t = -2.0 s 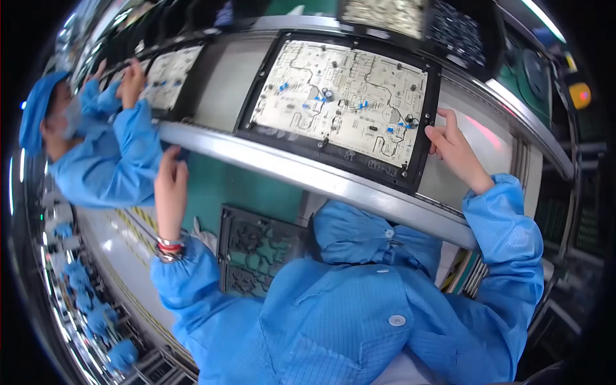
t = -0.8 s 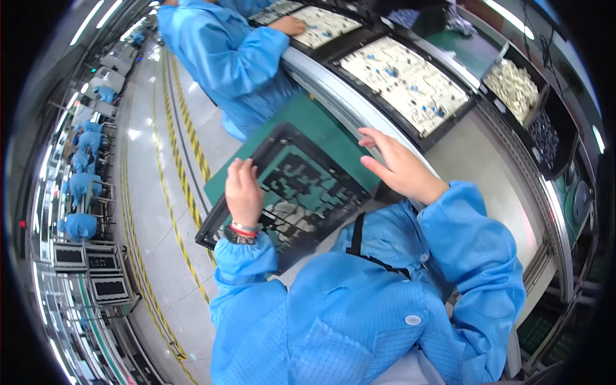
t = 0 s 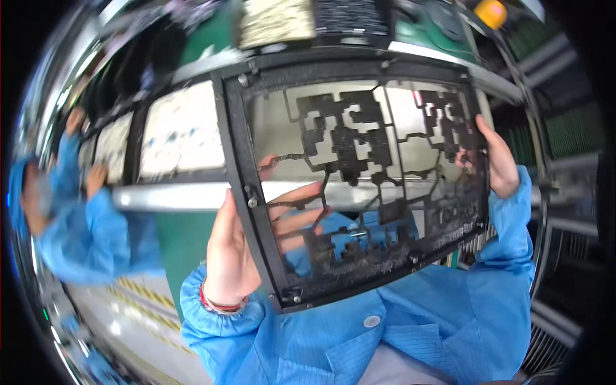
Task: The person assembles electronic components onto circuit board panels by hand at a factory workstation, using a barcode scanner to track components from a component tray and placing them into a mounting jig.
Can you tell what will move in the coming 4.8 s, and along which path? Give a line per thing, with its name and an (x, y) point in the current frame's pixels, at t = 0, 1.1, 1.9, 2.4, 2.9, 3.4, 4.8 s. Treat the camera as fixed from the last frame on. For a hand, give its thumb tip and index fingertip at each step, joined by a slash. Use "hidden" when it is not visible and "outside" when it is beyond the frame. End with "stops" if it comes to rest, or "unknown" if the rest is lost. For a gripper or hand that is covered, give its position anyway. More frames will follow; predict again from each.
black mounting jig: (361, 173) (415, 149) (408, 144) stops
white circuit board panel: hidden hidden (487, 266) (448, 273) (511, 251) (493, 89) (499, 127)
left hand: (221, 184)/(269, 158) (327, 103)/(342, 115) (266, 133)/(269, 113) (290, 125)/(288, 100) (307, 121)/(312, 100) (317, 139)/(324, 117) (307, 124)/(314, 113)
right hand: (478, 112)/(463, 129) (513, 265)/(511, 256) (471, 271)/(471, 267) (406, 290)/(410, 285) (472, 312)/(479, 295) (496, 136)/(497, 124) (515, 198)/(513, 181)

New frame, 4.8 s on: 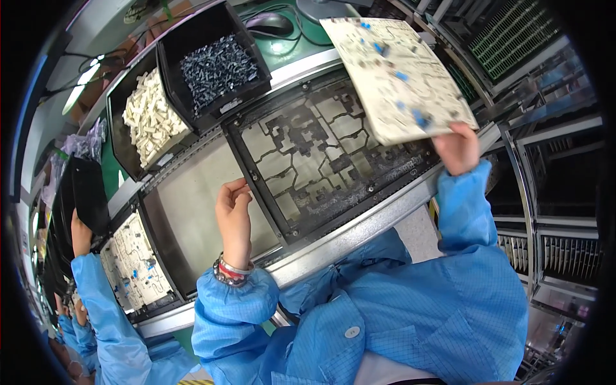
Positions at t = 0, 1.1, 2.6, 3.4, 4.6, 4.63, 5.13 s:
black mounting jig: (327, 154) (338, 145) (341, 144) (329, 141) (256, 216) stops
white circuit board panel: (399, 79) (368, 134) (342, 138) (333, 128) (257, 211) stops
left hand: (244, 194)/(244, 181) (263, 198)/(260, 174) (299, 216)/(305, 192) (304, 233)/(304, 205) outside outside outside
right hand: (453, 126)/(442, 114) (418, 77)/(404, 82) (432, 129)/(412, 110) (402, 178)/(383, 173) (222, 233)/(214, 225) (214, 242)/(206, 234) (171, 310)/(169, 301)

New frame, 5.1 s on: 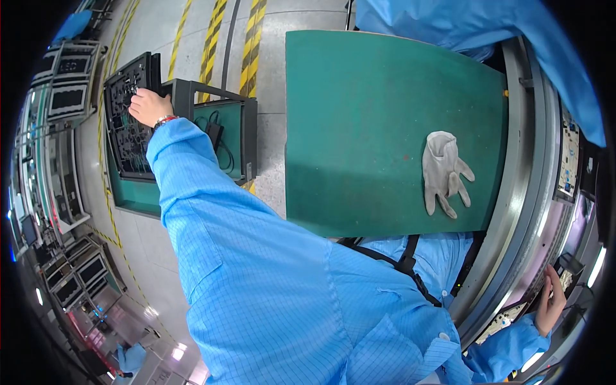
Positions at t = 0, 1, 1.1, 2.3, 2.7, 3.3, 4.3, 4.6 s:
black mounting jig: (505, 321) (505, 321) (505, 321) (486, 325) (486, 323) (491, 323) stops
white circuit board panel: (505, 321) (505, 321) (505, 321) (486, 326) (486, 325) (492, 325) stops
stack of black jigs: (133, 117) (382, 184) (432, 194) hidden hidden hidden hidden hidden
left hand: (163, 96)/(146, 96) (359, 228)/(323, 214) (397, 228)/(410, 213) (491, 328)/(490, 335) (489, 323)/(490, 332) (526, 295)/(527, 303) (526, 292)/(524, 299) (529, 290)/(527, 299)
right hand: (550, 280)/(550, 269) (551, 327)/(554, 316) (539, 342)/(543, 334) (451, 359)/(463, 356) (447, 359)/(456, 354) (492, 345)/(497, 342) (508, 322)/(506, 319) (488, 344)/(491, 342)

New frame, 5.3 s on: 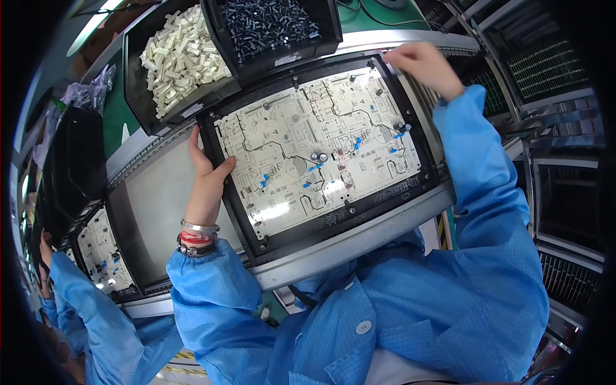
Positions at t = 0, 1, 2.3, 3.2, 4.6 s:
black mounting jig: (316, 154) (362, 143) (362, 143) (362, 137) (320, 141)
white circuit board panel: (316, 150) (364, 140) (364, 140) (364, 133) (321, 137)
small white connector: hidden hidden (198, 90) (324, 142) hidden
left hand: (234, 157)/(202, 124) (219, 80)/(217, 80) (195, 93)/(197, 77) (320, 149)/(327, 131) (318, 135)/(326, 115)
right hand: (393, 55)/(391, 56) (278, 30)/(270, 24) (357, 177)/(354, 171) (432, 96)/(436, 101) (296, 22)/(299, 24)

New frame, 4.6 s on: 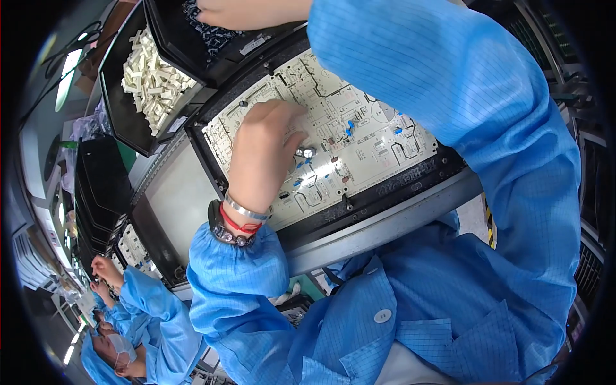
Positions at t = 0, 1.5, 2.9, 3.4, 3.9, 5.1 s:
small white connector: hidden (156, 83) (289, 135) (355, 89) hidden hidden
left hand: (295, 136)/(298, 113) (156, 84)/(155, 79) (287, 154)/(281, 115) (354, 99)/(352, 82) (359, 95)/(359, 70) (332, 151)/(347, 128)
right hand: (222, 17)/(236, 12) (384, 107)/(363, 100) (374, 147)/(370, 143) (405, 66)/(401, 61) (430, 35)/(427, 29) (393, 65)/(386, 59)

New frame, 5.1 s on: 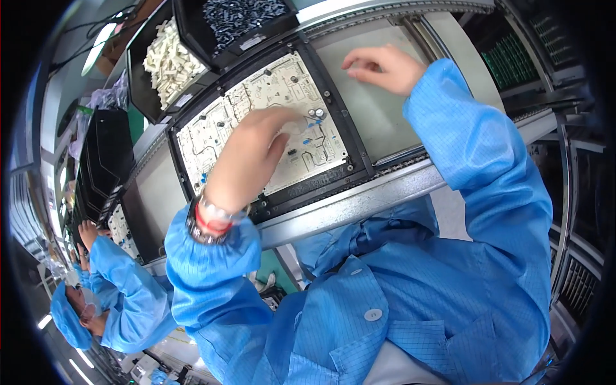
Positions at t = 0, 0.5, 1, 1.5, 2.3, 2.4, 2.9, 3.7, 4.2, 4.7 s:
black mounting jig: (262, 133) (254, 150) (245, 159) stops
white circuit board panel: (260, 130) (251, 148) (242, 158) stops
black mounting jig: hidden (284, 325) (333, 312) outside (505, 103) (502, 103) (486, 81) (513, 80) (511, 77) (504, 78)
white circuit board panel: hidden hidden hidden hidden hidden hidden hidden (545, 163) (538, 163) (518, 201)
left hand: (283, 137)/(296, 120) (221, 295)/(219, 288) (290, 326)/(289, 331) (360, 378)/outside (468, 111)/(425, 84) (460, 94)/(432, 78) (428, 81)/(404, 60) (442, 74)/(424, 62) (442, 74)/(426, 65) (420, 72)/(418, 75)
right hand: (353, 74)/(349, 69) (338, 99)/(346, 84) (341, 100)/(328, 81) (421, 267)/(372, 241) (563, 89)/(553, 98) (556, 79)/(549, 91) (530, 57)/(521, 66) (539, 176)/(536, 173) (530, 177)/(529, 174) (503, 235)/(505, 222)

